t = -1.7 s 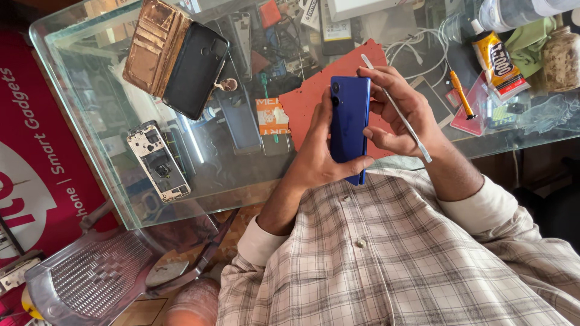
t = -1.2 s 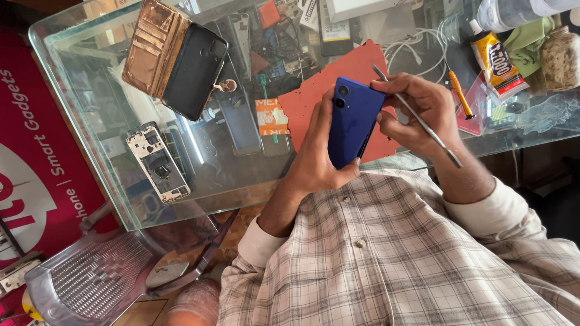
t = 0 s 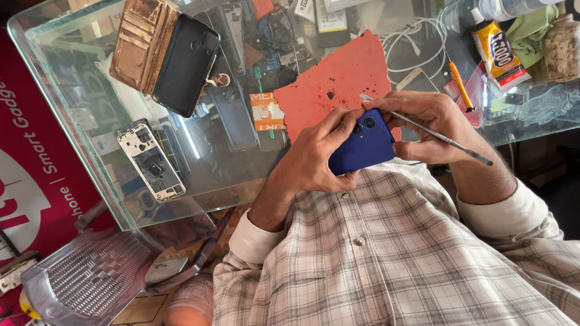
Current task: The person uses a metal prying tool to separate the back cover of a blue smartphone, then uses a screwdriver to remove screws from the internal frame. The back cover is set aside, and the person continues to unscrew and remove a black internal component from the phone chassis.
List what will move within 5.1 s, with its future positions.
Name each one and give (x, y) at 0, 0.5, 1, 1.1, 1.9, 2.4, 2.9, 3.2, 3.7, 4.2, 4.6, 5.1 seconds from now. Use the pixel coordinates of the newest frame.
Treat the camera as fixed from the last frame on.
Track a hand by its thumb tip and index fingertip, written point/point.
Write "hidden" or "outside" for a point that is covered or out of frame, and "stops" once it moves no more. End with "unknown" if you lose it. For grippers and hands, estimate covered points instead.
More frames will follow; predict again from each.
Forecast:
blue smartphone body: (362, 143) (362, 143) (364, 146) (364, 146) (367, 147) (375, 143) (368, 126) (369, 124) (373, 108) (372, 106) (379, 93) (355, 114)
blue phone back cover: (362, 143) (361, 143) (363, 146) (362, 146) (365, 147) (367, 143) (347, 125) (331, 128) (322, 110) (318, 108) (296, 110) (231, 119)
metal prying tool: (428, 130) (428, 129) (432, 130) (432, 129) (434, 126) (443, 112) (424, 126) (436, 121) (449, 90) (444, 81) (453, 81) (364, 109)
left hand: (350, 169)/(359, 114) (348, 170)/(358, 111) (351, 175)/(361, 110) (352, 174)/(360, 110) (356, 176)/(361, 111) (359, 175)/(363, 115) (350, 143)/(345, 84) (327, 140)/(345, 99) (301, 106)/(317, 97) (300, 98)/(316, 96) (278, 107)/(294, 105) (227, 113)/(207, 105)
right hand: (396, 146)/(371, 106) (392, 140)/(370, 107) (389, 131)/(373, 108) (389, 130)/(372, 109) (386, 116)/(374, 108) (386, 99)/(372, 100) (384, 106)/(374, 82) (391, 92)/(384, 79) (395, 64)/(389, 65) (389, 59)/(382, 63) (403, 53)/(394, 49) (336, 101)/(324, 87)

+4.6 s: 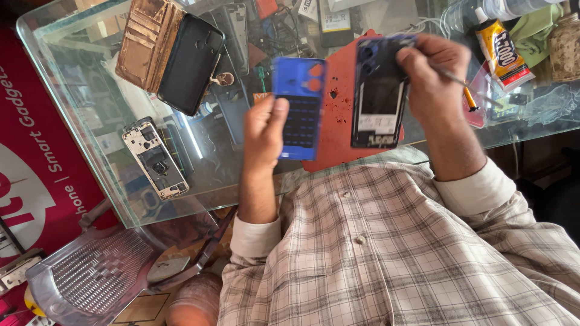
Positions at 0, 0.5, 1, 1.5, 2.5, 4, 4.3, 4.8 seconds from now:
blue smartphone body: (381, 92) (357, 114) (354, 108) (352, 103) (363, 112) (367, 102) stops
blue phone back cover: (298, 109) (233, 118) (234, 119) (234, 119) (238, 122) (273, 104) stops
metal prying tool: (455, 79) (366, 108) (440, 73) (447, 70) stops
orange screwdriver: (469, 94) (469, 94) (465, 83) (463, 75) (417, 109) (374, 122) (360, 158) (371, 144)
left hand: (280, 106)/(296, 104) (229, 112)/(210, 104) (334, 134)/(311, 88) (333, 130)/(308, 86) (265, 118)/(255, 105) (345, 129)/(325, 89) (340, 127)/(326, 96) (341, 128)/(333, 108)
right hand: (405, 53)/(396, 49) (338, 101)/(326, 86) (410, 64)/(394, 45) (470, 85)/(478, 82) (413, 104)/(424, 87) (372, 125)/(391, 119) (365, 162)/(366, 165) (363, 141)/(378, 138)

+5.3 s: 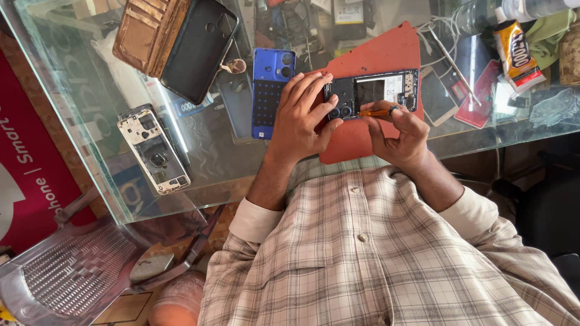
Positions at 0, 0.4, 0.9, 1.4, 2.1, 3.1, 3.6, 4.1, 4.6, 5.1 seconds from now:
orange screwdriver: (376, 113) (376, 114) (365, 115) (367, 111) (370, 105) (364, 117) (362, 110) (372, 105) (390, 88) (379, 89)
left hand: (340, 122)/(334, 102) (342, 122)/(336, 101) (344, 120)/(337, 100) (341, 120)/(336, 100) (342, 120)/(335, 101) (341, 119)/(335, 101) (342, 120)/(335, 100) (342, 120)/(336, 101) (354, 121)/(343, 89) (353, 121)/(327, 73)
right hand: (369, 120)/(395, 108) (366, 121)/(388, 111) (356, 117)/(363, 116) (364, 115)/(379, 108) (355, 114)/(378, 98) (350, 122)/(362, 116) (363, 116)/(376, 104) (359, 111)/(384, 94) (378, 98)/(413, 80) (368, 99)/(396, 81)

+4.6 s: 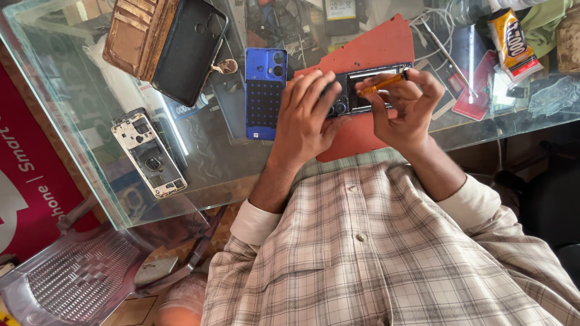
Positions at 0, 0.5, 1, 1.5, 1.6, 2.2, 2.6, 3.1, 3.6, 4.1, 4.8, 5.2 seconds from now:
orange screwdriver: (382, 83) (371, 85) (350, 101) (352, 97) (351, 90) (357, 88) (354, 93) (357, 82) (377, 64) (370, 63) (348, 76) (356, 68)
left hand: (348, 118)/(336, 86) (347, 119)/(318, 71) (295, 108)/(292, 82) (297, 121)/(295, 108) (280, 121)/(274, 104) (310, 120)/(300, 103) (330, 118)/(315, 93) (342, 123)/(336, 102) (343, 114)/(322, 88) (331, 118)/(305, 81) stops
right hand: (371, 94)/(405, 74) (361, 95)/(387, 76) (350, 107)/(356, 104) (340, 98)/(355, 88) (342, 93)/(353, 84) (343, 96)/(361, 76) (350, 99)/(359, 85) (350, 92)/(366, 71) (365, 79)/(398, 52) (360, 75)/(388, 52) (346, 85)/(354, 69) (346, 76)/(365, 56)

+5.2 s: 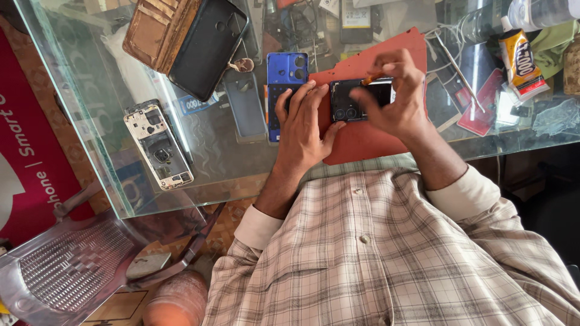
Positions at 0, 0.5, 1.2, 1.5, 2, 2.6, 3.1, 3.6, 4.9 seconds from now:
orange screwdriver: (374, 76) (371, 79) (382, 69) (392, 68) (360, 67) (345, 74) (344, 79) (336, 81) (344, 72)
left hand: (342, 123)/(322, 87) (356, 128)/(356, 95) (364, 126)/(357, 94) (355, 117)/(344, 94) (345, 125)/(323, 86) (343, 120)/(316, 84) stops
right hand: (362, 83)/(386, 64) (364, 88)/(383, 70) (363, 83)/(392, 58) (380, 81)/(414, 51) (351, 80)/(376, 59) (339, 81)/(352, 68) (345, 83)/(349, 70) (333, 86)/(342, 70) (339, 80)/(346, 52)

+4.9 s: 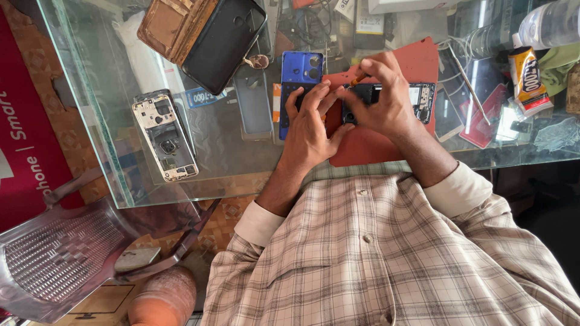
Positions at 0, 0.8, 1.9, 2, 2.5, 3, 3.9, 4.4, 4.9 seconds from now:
orange screwdriver: (358, 77) (339, 146) (360, 96) (360, 98) (364, 98) (368, 88) (366, 98) (353, 111) (348, 116)
left hand: (351, 124)/(325, 89) (358, 128)/(345, 123) (353, 124)/(334, 83) (351, 124)/(332, 83) (351, 124)/(332, 83) (350, 124)/(332, 84) (349, 125)/(338, 87) (349, 125)/(335, 85) (346, 121)/(331, 82)
right hand: (350, 85)/(363, 57) (361, 127)/(354, 119) (358, 101)/(367, 89) (356, 105)/(371, 94) (361, 100)/(372, 88) (353, 97)/(378, 81) (361, 105)/(380, 88) (350, 111)/(355, 103) (356, 118)/(352, 118)

